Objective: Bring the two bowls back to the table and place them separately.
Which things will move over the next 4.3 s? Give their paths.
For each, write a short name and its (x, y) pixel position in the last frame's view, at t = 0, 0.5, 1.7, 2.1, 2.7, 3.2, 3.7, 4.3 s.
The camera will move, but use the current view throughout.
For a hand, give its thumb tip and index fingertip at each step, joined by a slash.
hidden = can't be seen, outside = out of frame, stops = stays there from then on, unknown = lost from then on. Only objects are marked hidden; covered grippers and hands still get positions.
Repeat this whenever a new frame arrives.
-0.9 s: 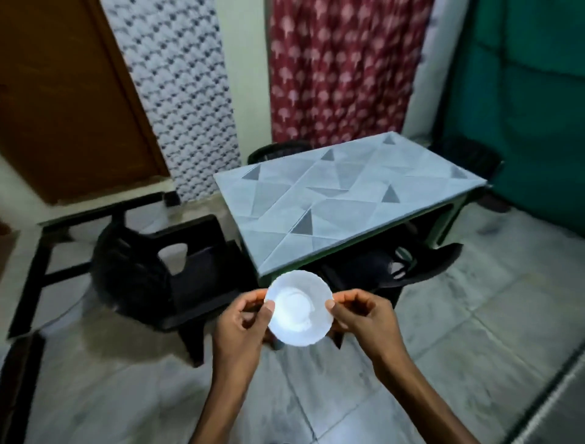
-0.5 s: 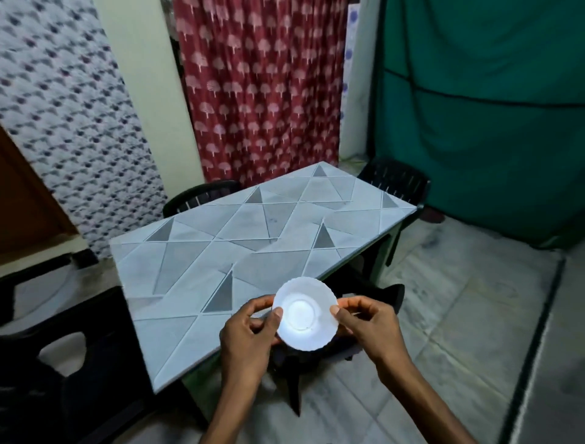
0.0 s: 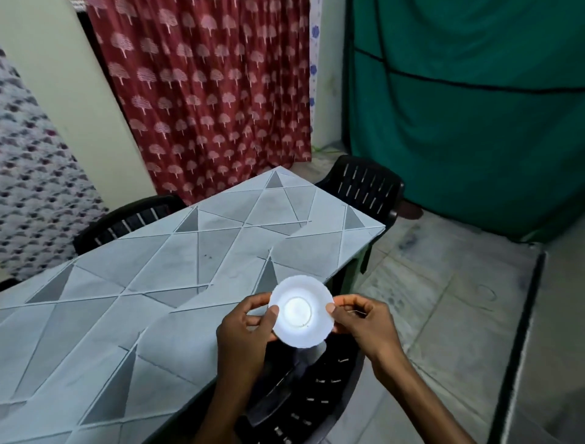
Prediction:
stack of small white bowls: (301, 311) (376, 226) (316, 195) (284, 217) (201, 251) (197, 252) stops
left hand: (275, 308)/(275, 300) (365, 224)/(359, 220) (318, 202)/(313, 202) (287, 227)/(282, 227) (196, 263)/(193, 262) (188, 263)/(183, 263) (187, 264)/(184, 263) (185, 259)/(180, 264)
right hand: (329, 307)/(330, 307) (390, 220)/(389, 220) (314, 189)/(313, 186) (281, 209)/(280, 206) (206, 242)/(206, 238) stops

